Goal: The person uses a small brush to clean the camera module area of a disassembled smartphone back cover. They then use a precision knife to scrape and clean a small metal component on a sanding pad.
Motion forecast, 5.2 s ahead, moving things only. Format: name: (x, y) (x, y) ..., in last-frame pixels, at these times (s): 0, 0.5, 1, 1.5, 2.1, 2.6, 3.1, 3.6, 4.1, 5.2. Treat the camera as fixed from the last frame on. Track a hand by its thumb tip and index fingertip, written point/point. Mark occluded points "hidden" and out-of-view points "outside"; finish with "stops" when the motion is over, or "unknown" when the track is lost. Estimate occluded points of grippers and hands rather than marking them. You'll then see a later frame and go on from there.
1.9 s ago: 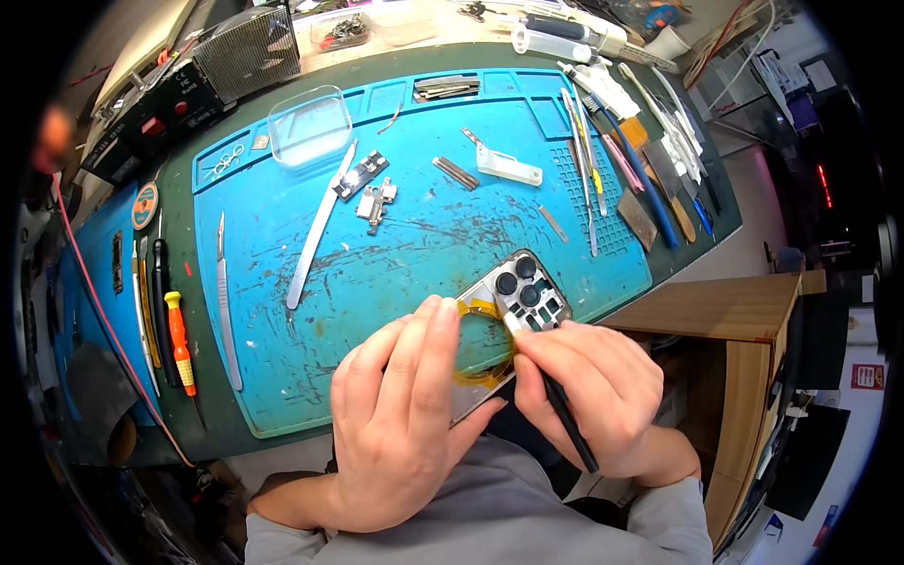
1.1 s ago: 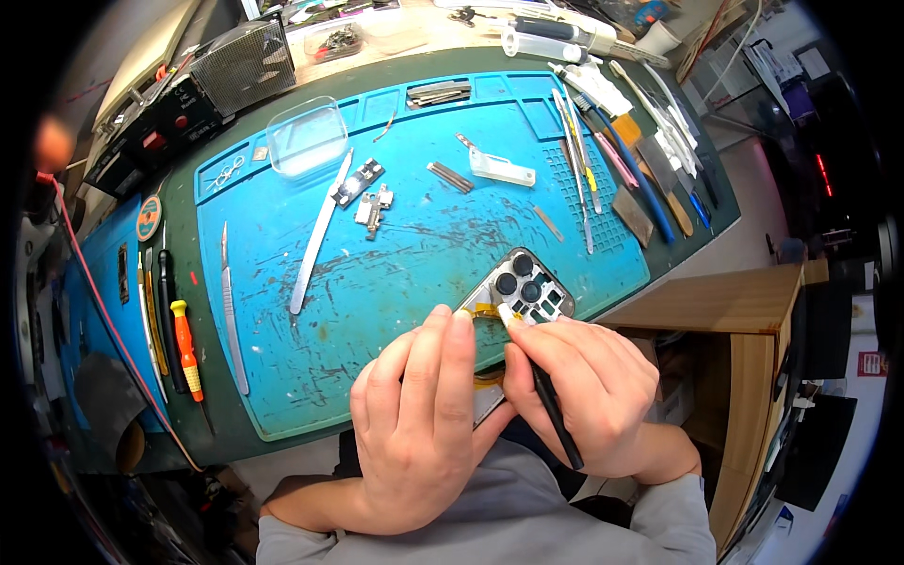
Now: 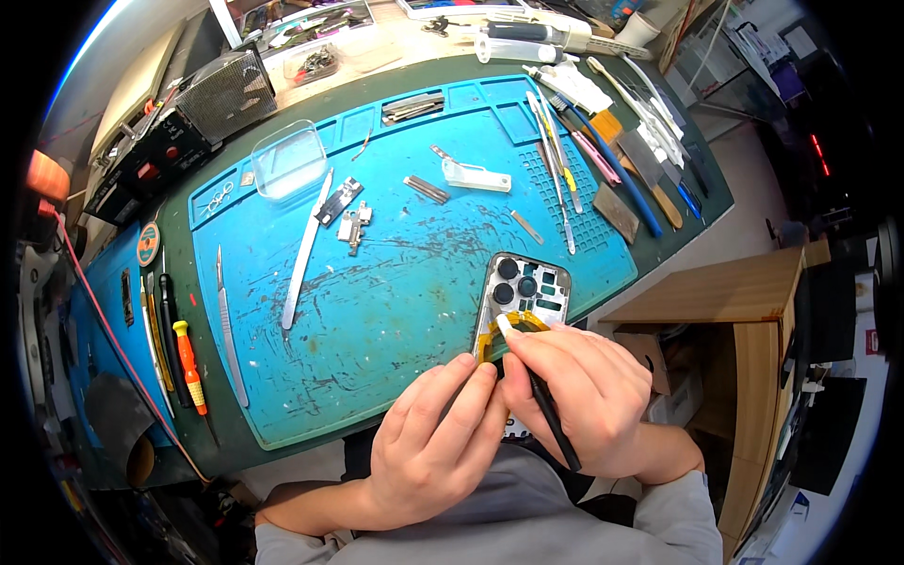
smartphone back housing with yellow ring: (514, 346) (500, 382) (529, 370) (532, 369) (515, 369) (428, 363) (398, 360) (396, 366) (400, 374) (403, 374)
black-handled precision knife: (537, 384) (529, 413) (538, 426) (534, 426) (550, 407) (545, 352) (554, 340) (544, 344) (534, 370) (546, 376)
left hand: (489, 418)/(497, 388) (459, 448)/(482, 436) (502, 440)/(510, 437) (504, 442)/(510, 435) (481, 435)/(497, 422) (372, 451)/(390, 395) (379, 431)/(371, 317) (378, 435)/(363, 318) (390, 439)/(367, 326) (385, 442)/(367, 325)
right hand: (507, 360)/(518, 337) (499, 393)/(502, 371) (507, 408)/(513, 382) (507, 404)/(511, 382) (520, 400)/(528, 373) (509, 357)/(508, 323) (518, 343)/(509, 317) (509, 347)/(503, 320) (498, 359)/(498, 329) (512, 363)/(512, 334)

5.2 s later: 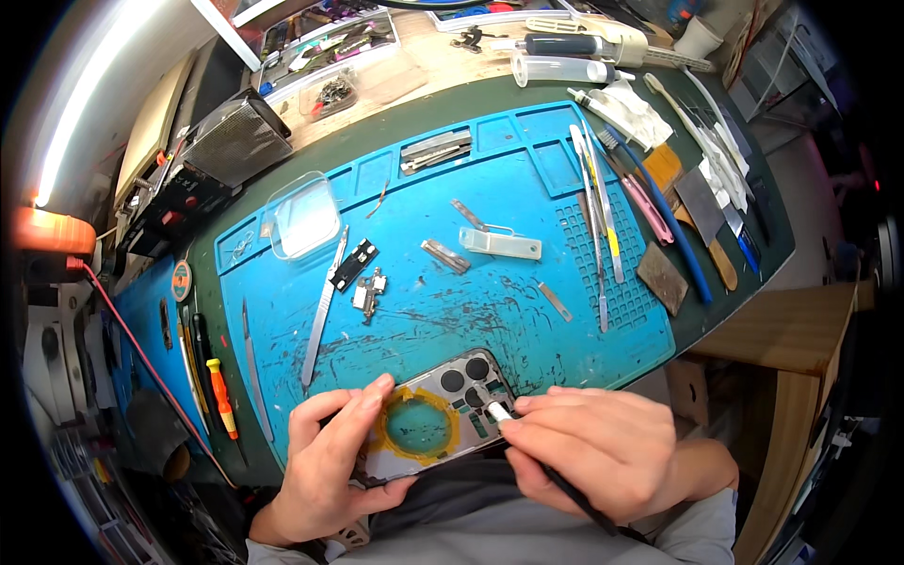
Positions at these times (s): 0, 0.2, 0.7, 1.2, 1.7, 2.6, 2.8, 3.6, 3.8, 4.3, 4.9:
smartphone back housing with yellow ring: (418, 424) (408, 432) (400, 419) (395, 417) (396, 415) (396, 415) (396, 416) (395, 417) (398, 416) (412, 424) (412, 424)
black-handled precision knife: (544, 463) (590, 417) (597, 412) (581, 399) (584, 408) (585, 408) (585, 409) (581, 408) (594, 395) (607, 414) (603, 413)
left hand: (398, 475)/(380, 387) (360, 478)/(391, 392) (390, 438)/(445, 379) (391, 444)/(438, 392) (392, 442)/(441, 390) (391, 443)/(439, 392) (390, 443)/(440, 391) (387, 443)/(440, 389) (386, 433)/(436, 384) (385, 457)/(429, 381) (388, 457)/(425, 374)
right hand: (516, 441)/(515, 421) (565, 428)/(550, 406) (578, 425)/(552, 415) (559, 418)/(531, 412) (566, 424)/(535, 417) (567, 421)/(536, 416) (568, 422)/(537, 419) (561, 418)/(534, 416) (579, 408)/(552, 403) (585, 416)/(565, 415) (576, 414)/(558, 413)

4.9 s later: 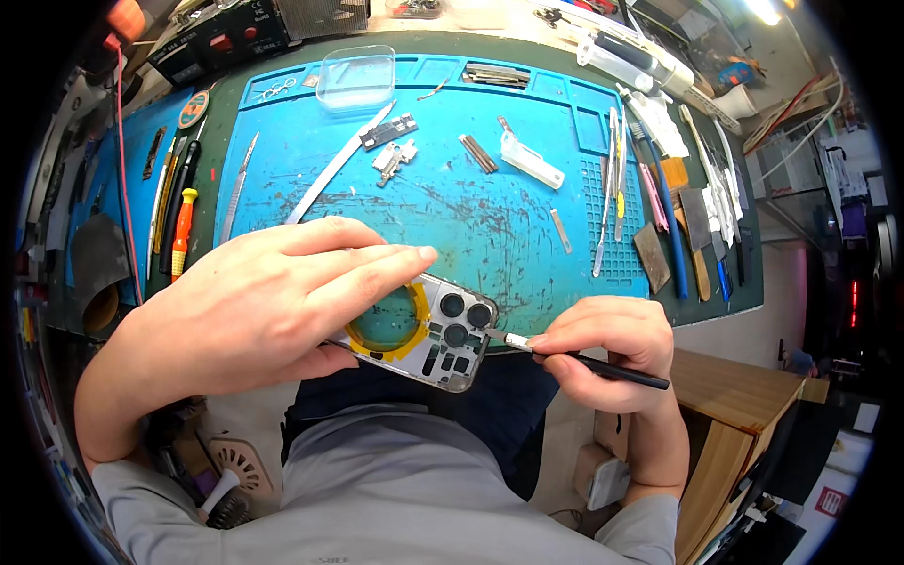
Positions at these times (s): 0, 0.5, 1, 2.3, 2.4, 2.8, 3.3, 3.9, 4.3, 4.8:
smartphone back housing with yellow ring: (384, 314) (380, 315) (377, 308) (381, 307) (383, 307) (383, 308) (392, 320) (400, 331) (402, 334) (420, 328)
black-handled precision knife: (579, 359) (581, 352) (575, 350) (575, 361) (587, 350) (597, 341) (603, 335) (594, 364) (589, 362) (583, 332)
left hand: (339, 353)/(424, 255) (320, 352)/(426, 255) (301, 343)/(415, 247) (317, 341)/(418, 245) (320, 343)/(420, 245) (333, 386)/(393, 246) (352, 368)/(417, 274) (395, 386)/(393, 274) (409, 392)/(393, 268) (369, 426)/(393, 330)
right hand: (549, 357)/(537, 345) (554, 352)/(541, 340) (549, 348)/(540, 335) (551, 355)/(540, 345) (563, 353)/(552, 343) (575, 344)/(565, 331) (595, 341)/(572, 307) (558, 359)/(549, 339) (551, 362)/(550, 330) (546, 334)/(552, 288)

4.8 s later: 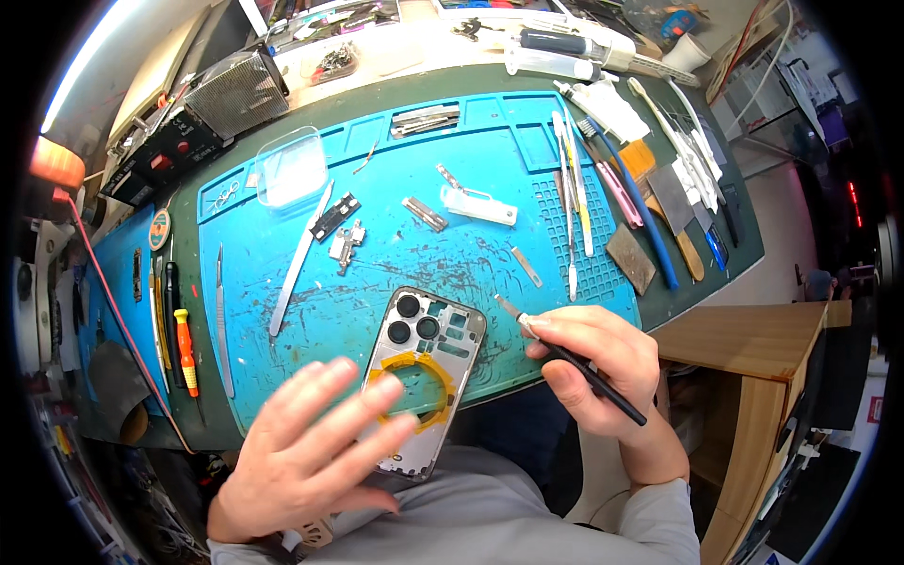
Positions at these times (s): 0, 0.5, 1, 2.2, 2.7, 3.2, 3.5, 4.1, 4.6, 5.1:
smartphone back housing with yellow ring: (417, 387) (497, 387) (501, 382) stops
black-handled precision knife: (571, 359) (583, 355) (568, 376) (563, 377) (563, 377) (562, 376) (561, 375) (560, 375) (557, 367) (555, 363)
left hand: (395, 481)/(390, 399) (505, 462)/(509, 419) (523, 445)/(520, 398) (513, 440)/(516, 408) (499, 430)/(519, 399) (501, 433)/(520, 401) (501, 434)/(520, 401) (506, 440)/(520, 405) (514, 448)/(518, 407) (515, 449)/(519, 409)

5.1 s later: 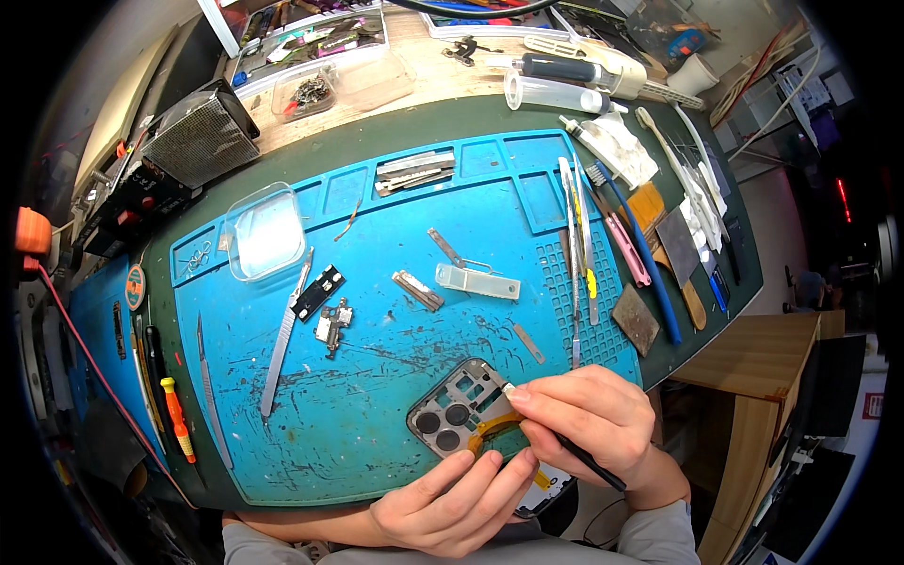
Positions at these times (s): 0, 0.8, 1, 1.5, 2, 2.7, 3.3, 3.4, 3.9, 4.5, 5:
black-handled precision knife: (555, 434) (562, 430) (560, 429) (567, 433) (566, 436) (566, 438) (566, 439) (566, 439) (558, 430) (574, 414) (575, 397)
right hand: (522, 424)/(515, 394) (527, 417)/(523, 397) (528, 418)/(522, 399) (538, 422)/(530, 404) (537, 425)/(531, 407) unknown

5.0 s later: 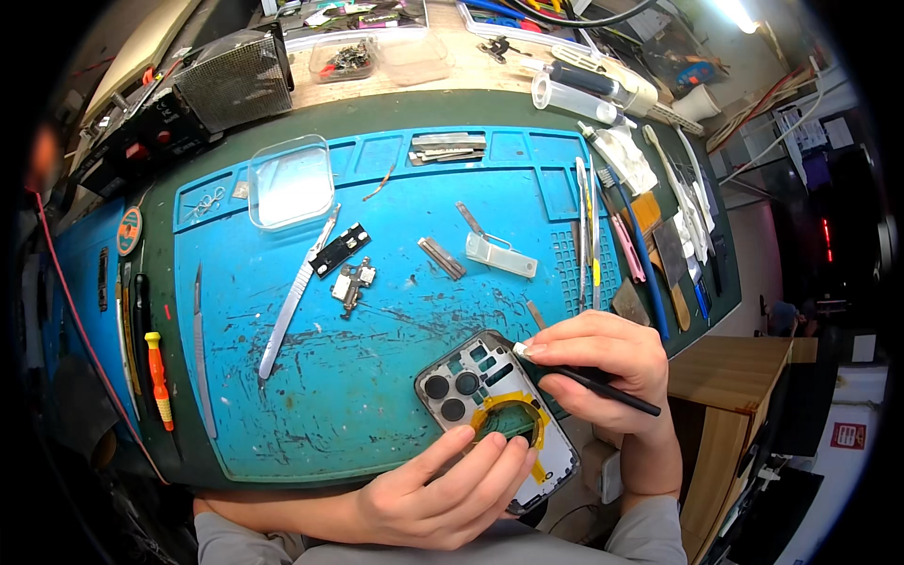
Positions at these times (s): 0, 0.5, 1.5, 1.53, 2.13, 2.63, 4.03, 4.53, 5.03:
smartphone back housing with yellow ring: (508, 425) (456, 409) (452, 401) (452, 400) (451, 397) (442, 385) (403, 368) stops
black-handled precision knife: (578, 376) (580, 432) (539, 467) (535, 461) (582, 474) (554, 484) (488, 483) stops
left hand: (518, 502)/(521, 453) (435, 497)/(450, 454) (457, 511)/(435, 462) (461, 499)/(442, 443) (435, 489)/(450, 449) (398, 485)/(415, 456) (389, 459)/(298, 383) (393, 466)/(315, 383) (399, 463)/(307, 383)
right hand: (541, 385)/(533, 354) (569, 421)/(560, 405) (512, 516)/(499, 454) (501, 508)/(490, 445) (565, 489)/(550, 461) (517, 506)/(511, 463) (465, 471)/(431, 474) stops

